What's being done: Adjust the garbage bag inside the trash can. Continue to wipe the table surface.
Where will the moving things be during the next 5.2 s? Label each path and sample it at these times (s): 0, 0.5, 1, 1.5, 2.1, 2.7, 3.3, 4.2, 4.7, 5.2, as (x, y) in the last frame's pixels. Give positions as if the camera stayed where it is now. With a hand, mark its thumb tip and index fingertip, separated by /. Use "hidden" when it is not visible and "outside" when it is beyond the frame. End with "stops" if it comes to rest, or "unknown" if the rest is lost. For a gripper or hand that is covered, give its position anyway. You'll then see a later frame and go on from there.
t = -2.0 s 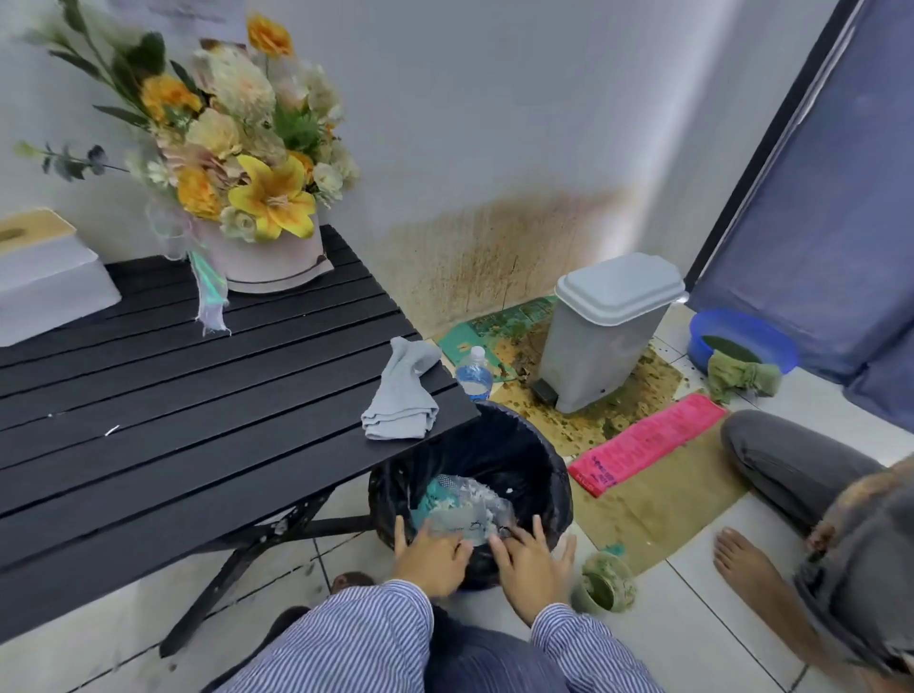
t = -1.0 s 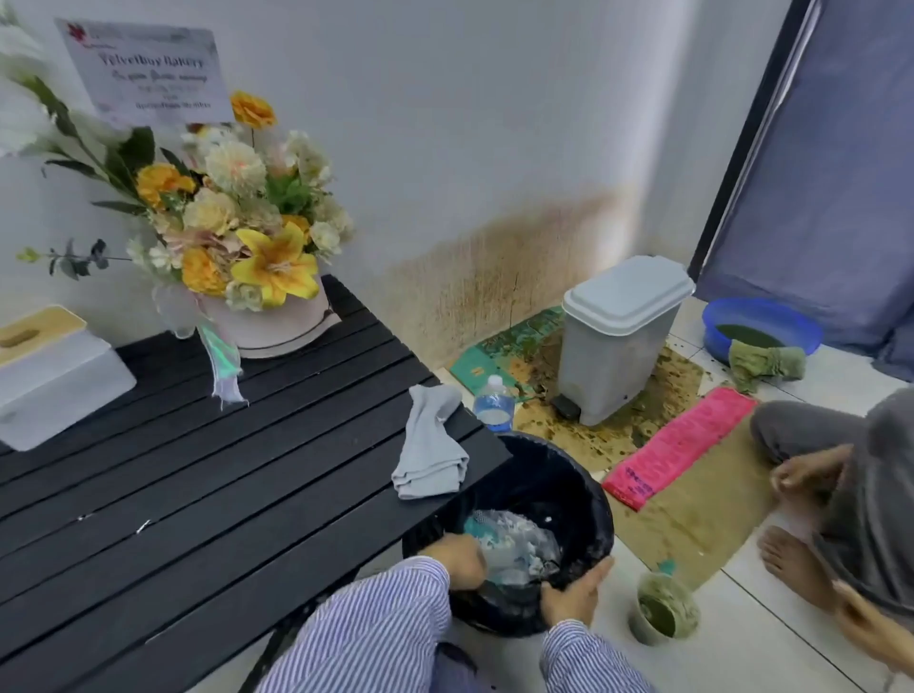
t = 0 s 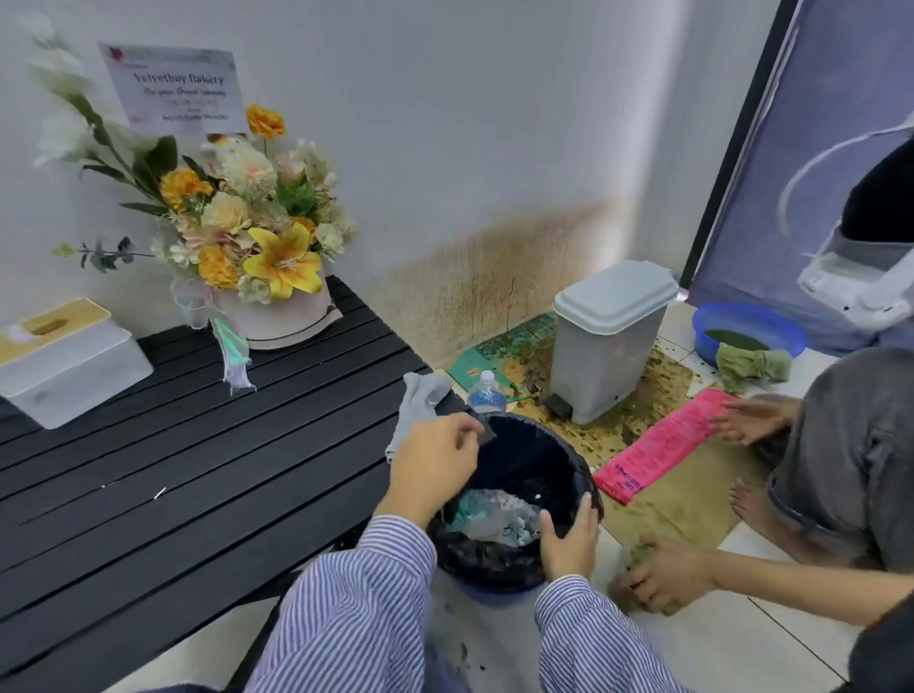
trash can lined with black garbage bag: (511, 503) (523, 492) (503, 495) (527, 499) (503, 496) (509, 496) (489, 496) stops
grey wiping cloth: (418, 410) (495, 393) (336, 407) (518, 395) (357, 397) (339, 376) (400, 363) (315, 467) (163, 478) outside
left hand: (467, 426)/(481, 422) (497, 408)/(483, 373) (338, 422)/(322, 383) (511, 399)/(506, 365) (378, 422)/(362, 399) (328, 384)/(320, 357) (403, 385)/(394, 350) (245, 464)/(237, 444) outside outside
right hand: (543, 511)/(588, 493) (536, 520)/(569, 515) (504, 525)/(528, 500) (507, 521)/(523, 501) (507, 517)/(516, 498) (509, 509)/(514, 487) (510, 415)/(506, 396) (321, 433)/(355, 391) (188, 472)/(173, 466) outside

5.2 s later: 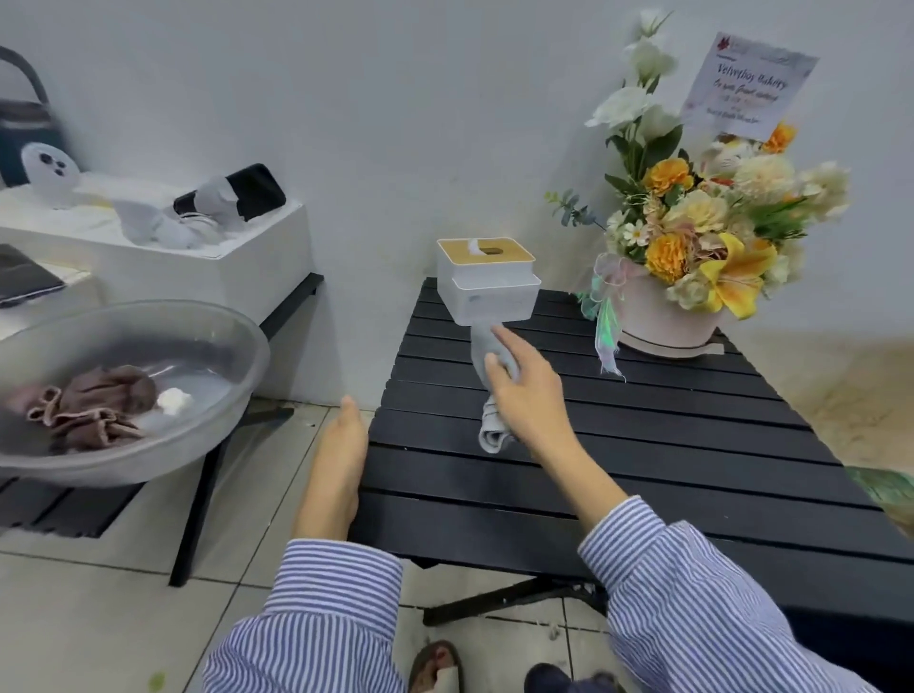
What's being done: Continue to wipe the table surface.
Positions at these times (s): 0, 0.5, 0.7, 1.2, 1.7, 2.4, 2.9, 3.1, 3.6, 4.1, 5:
grey wiping cloth: (493, 386) (463, 408) (682, 462) (608, 463) outside (467, 383) (621, 377) (759, 434) outside (591, 335) (579, 357)
left hand: (344, 399)/(358, 408) (420, 427)/(419, 420) (459, 429)/(451, 420) (569, 429)/(558, 414) (641, 441)/(637, 458) (430, 365)/(430, 380) (514, 392)/(502, 383) (552, 413)/(538, 396) (660, 433)/(645, 424) (461, 351)/(448, 340) (535, 308)/(558, 272)
right hand: (491, 351)/(490, 323) (480, 453)/(449, 415) (705, 514)/(665, 455) (616, 506)/(581, 464) outside/(903, 543) (449, 410)/(438, 384) (629, 416)/(602, 374) (765, 475)/(736, 423) outside (593, 352)/(582, 330) (574, 375)/(565, 362)

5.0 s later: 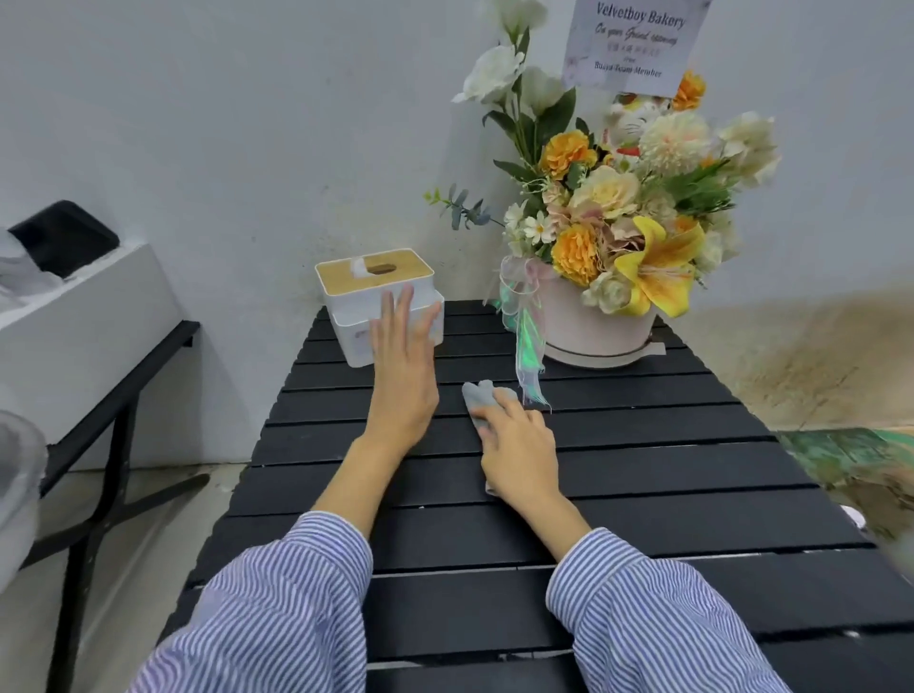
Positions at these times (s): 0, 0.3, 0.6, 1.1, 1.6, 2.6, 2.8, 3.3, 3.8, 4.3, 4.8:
grey wiping cloth: (483, 400) (478, 404) (487, 403) (486, 411) (349, 489) (447, 407) (482, 405) (292, 465) (282, 416) (462, 394) (334, 437)
left hand: (419, 346)/(440, 297) (432, 375)/(430, 335) (382, 379)/(398, 371) (365, 458)/(416, 453) (202, 466)/(246, 419) (206, 483)/(206, 434) (251, 455)/(244, 438) (212, 447)/(193, 432) (201, 443)/(187, 433) (200, 441)/(197, 427) (68, 440)/(109, 439)
right hand: (484, 421)/(474, 402) (484, 427)/(472, 410) (488, 425)/(476, 410) (481, 442)/(472, 415) (360, 516)/(326, 493) (453, 388)/(445, 361) (482, 407)/(499, 374) (298, 467)/(260, 442) (306, 420)/(274, 398) (476, 415)/(464, 380) (326, 412)/(324, 392)

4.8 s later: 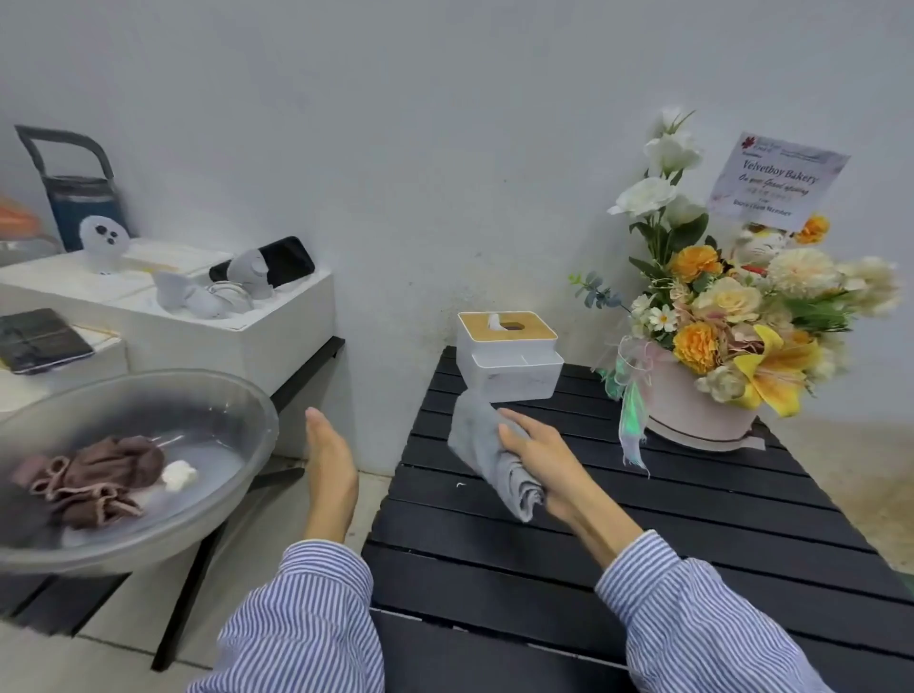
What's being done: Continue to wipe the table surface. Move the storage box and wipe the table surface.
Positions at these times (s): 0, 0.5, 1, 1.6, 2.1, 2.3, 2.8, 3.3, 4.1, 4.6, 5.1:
grey wiping cloth: (490, 451) (419, 508) (514, 488) (443, 419) (481, 438) (573, 433) (571, 418) (561, 394) (528, 380) (442, 379) (500, 372)
white tissue storage box with wooden lid: (510, 354) (510, 354) (510, 354) (510, 354) (510, 354) (510, 354) (505, 348) (465, 340) (422, 318) (420, 304) (414, 312)
left hand: (311, 410)/(314, 417) (342, 402)/(330, 430) (412, 450)/(400, 454) (435, 451)/(421, 423) (426, 450)/(413, 424) (446, 452)/(421, 430) (501, 354)/(459, 358) (432, 358)/(425, 353) (384, 358)/(401, 360) (389, 349)/(410, 344) (383, 357)/(395, 347)
right hand: (492, 430)/(483, 415) (409, 518)/(427, 475) (526, 456)/(534, 443) (453, 411)/(444, 392) (501, 447)/(471, 422) (583, 441)/(563, 413) (563, 422)/(566, 400) (570, 390)/(576, 380) (547, 359)/(553, 352) (448, 366)/(442, 359) (504, 366)/(506, 351)

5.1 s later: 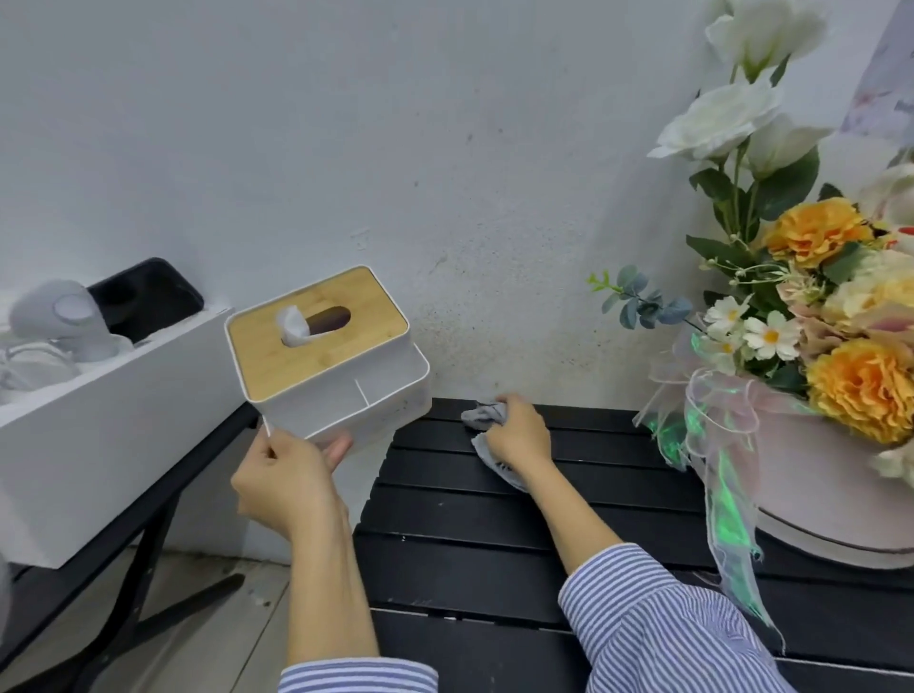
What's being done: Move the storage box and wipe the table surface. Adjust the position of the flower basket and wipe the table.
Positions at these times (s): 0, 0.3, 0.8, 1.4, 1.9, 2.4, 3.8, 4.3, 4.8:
grey wiping cloth: (490, 436) (469, 441) (441, 464) (585, 475) (585, 482) (588, 488) outside outside outside
white tissue storage box with wooden lid: (331, 363) (327, 363) (325, 364) (432, 382) (478, 397) (528, 396) (774, 391) stops
pink flower basket with greeting card: (835, 350) (835, 350) (835, 350) (835, 350) (835, 350) (835, 350) (835, 350) (855, 369) (760, 353)
left hand: (277, 450)/(304, 426) (264, 450)/(285, 434) (268, 442)/(273, 405) (364, 437)/(366, 417) (463, 408)/(399, 378) (534, 444)/(495, 427) (778, 460)/(718, 393) outside/(755, 359) (794, 435)/(744, 386)
right hand: (496, 428)/(497, 401) (483, 416)/(468, 390) (451, 454)/(423, 430) (586, 461)/(595, 429) (586, 457)/(587, 430) (596, 462)/(591, 430) outside outside/(879, 463) (792, 445)/(777, 436)

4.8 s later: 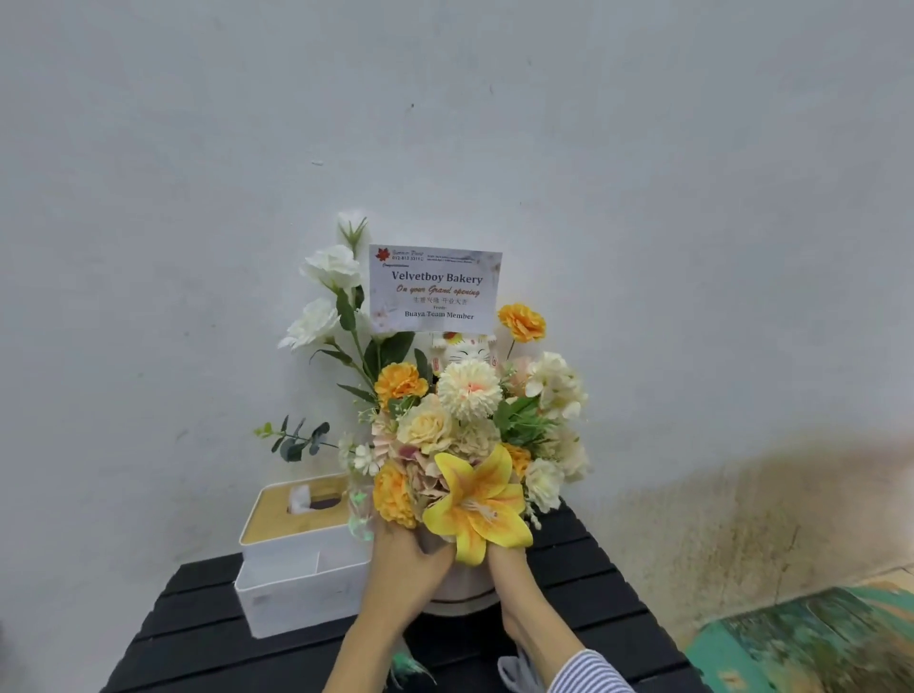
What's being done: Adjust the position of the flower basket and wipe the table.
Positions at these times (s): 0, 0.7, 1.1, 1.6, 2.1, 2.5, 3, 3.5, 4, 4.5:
grey wiping cloth: (517, 674) (517, 674) (517, 674) (533, 684) outside (189, 607) (149, 608) (226, 570) (200, 675) outside
left hand: (453, 540)/(432, 501) (334, 597)/(345, 552) (327, 597)/(340, 557) outside/(215, 656) outside outside outside outside outside outside
right hand: (489, 533)/(487, 524) (478, 508)/(489, 501) (484, 518)/(493, 505) outside/(537, 649) outside/(207, 689) (166, 628)/(221, 572) (160, 624)/(173, 565) (223, 571)/(236, 539) (209, 659)/(207, 614) outside

